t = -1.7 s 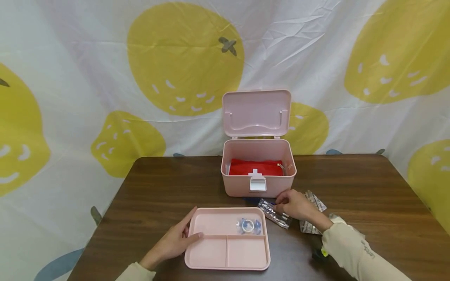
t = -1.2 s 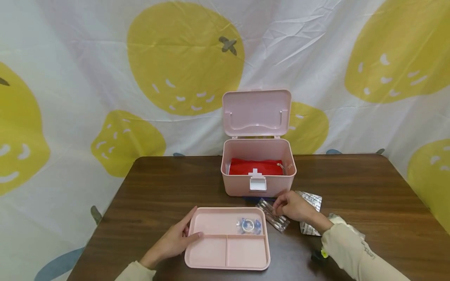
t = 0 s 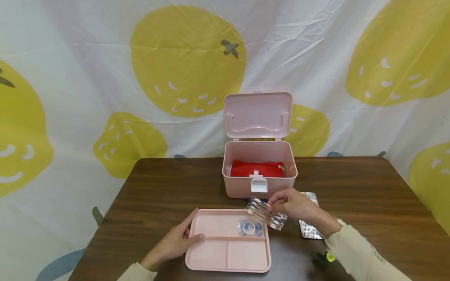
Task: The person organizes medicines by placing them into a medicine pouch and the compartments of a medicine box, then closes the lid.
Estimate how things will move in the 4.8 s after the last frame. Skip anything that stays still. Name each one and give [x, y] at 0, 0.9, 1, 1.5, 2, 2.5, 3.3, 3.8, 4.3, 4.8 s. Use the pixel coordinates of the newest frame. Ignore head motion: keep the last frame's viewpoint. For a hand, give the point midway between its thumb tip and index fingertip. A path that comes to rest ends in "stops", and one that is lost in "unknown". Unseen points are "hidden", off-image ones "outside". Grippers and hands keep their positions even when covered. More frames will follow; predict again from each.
clear packet of cotton swabs: [266, 214] [235, 219] [233, 219] [233, 221] [232, 225] [232, 230] stops
right hand: [268, 205] [239, 209] [237, 210] [236, 212] [234, 216] [232, 218] [257, 204] [273, 201] [272, 200] [268, 204]

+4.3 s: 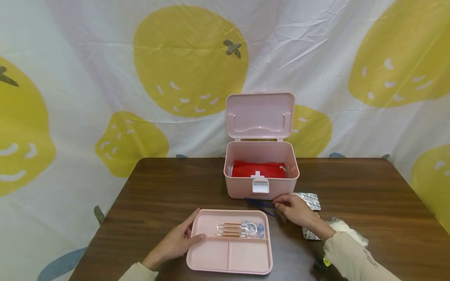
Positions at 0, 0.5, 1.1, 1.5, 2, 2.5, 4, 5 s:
blue plastic tweezers: [262, 205] [261, 208] [259, 208] [264, 209] [265, 210] [252, 215] [221, 227] [220, 227]
right hand: [274, 200] [269, 204] [266, 208] [270, 203] [270, 204] [257, 207] [229, 220] [227, 220]

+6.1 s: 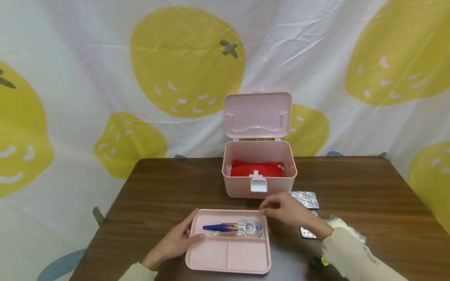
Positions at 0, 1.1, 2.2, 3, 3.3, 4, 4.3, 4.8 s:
foil blister pack of capsules: [305, 200] [305, 200] [304, 200] [307, 197] [310, 196] [301, 205] [286, 213] hidden
right hand: [260, 208] [299, 185] [300, 195] [303, 193] [305, 191] [294, 206] [281, 213] unknown

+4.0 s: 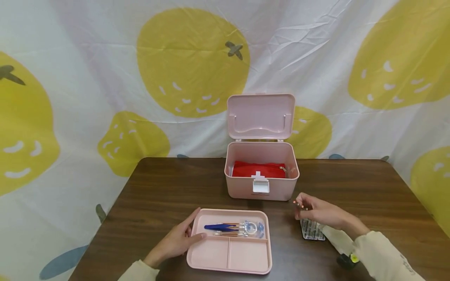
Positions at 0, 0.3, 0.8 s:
foil blister pack of capsules: [302, 206] [288, 214] hidden
right hand: [296, 208] [282, 214] unknown

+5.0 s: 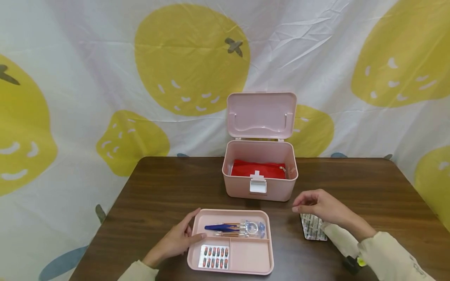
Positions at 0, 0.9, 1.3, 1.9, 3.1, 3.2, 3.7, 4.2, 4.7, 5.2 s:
foil blister pack of capsules: [314, 226] [314, 226] [313, 227] [309, 226] [286, 213] [285, 214] [280, 217] [264, 230] [258, 231] [245, 237]
right hand: [292, 205] [305, 207] [305, 212] [303, 215] [293, 206] [293, 207] [287, 204] [269, 217] [260, 216] [249, 219]

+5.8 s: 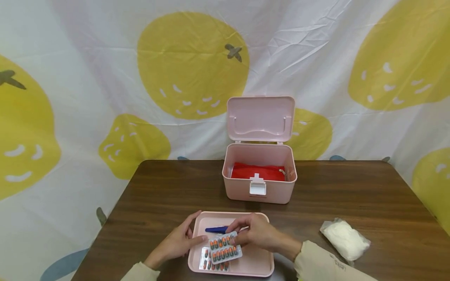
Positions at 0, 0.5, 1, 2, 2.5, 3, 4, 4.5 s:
foil blister pack of capsules: [225, 247] [219, 252] [216, 254] [213, 258] stops
right hand: [231, 232] [225, 239] [222, 242] [222, 247] [221, 248] [223, 244] [256, 227] [277, 216]

